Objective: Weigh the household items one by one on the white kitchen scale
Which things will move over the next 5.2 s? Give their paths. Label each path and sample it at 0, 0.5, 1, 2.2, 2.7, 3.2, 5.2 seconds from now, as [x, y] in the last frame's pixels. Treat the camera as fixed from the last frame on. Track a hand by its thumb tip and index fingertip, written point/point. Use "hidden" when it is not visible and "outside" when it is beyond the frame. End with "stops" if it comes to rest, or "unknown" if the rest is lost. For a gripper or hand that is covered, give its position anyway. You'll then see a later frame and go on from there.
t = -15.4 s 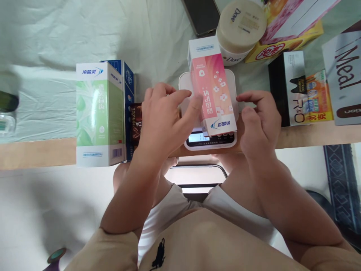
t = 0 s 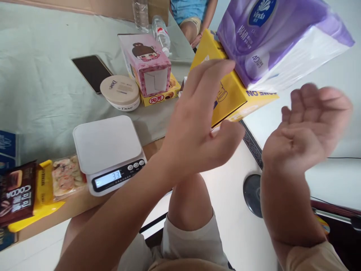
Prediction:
purple Vinda tissue pack: [279, 41] [138, 85] outside [51, 152] [29, 131] [14, 116] [25, 130]

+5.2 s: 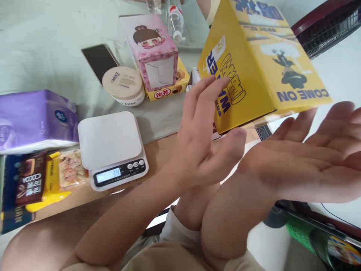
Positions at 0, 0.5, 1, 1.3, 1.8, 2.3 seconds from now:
yellow COME ON water box: [259, 68] hidden hidden outside outside [24, 155]

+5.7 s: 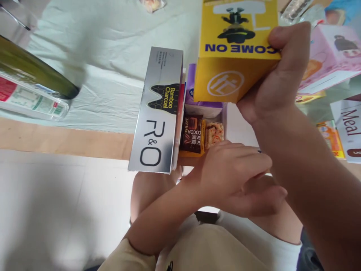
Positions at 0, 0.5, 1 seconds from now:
left hand: [283, 190]/[251, 183] [296, 195]/[253, 184] [339, 204]/[267, 188]

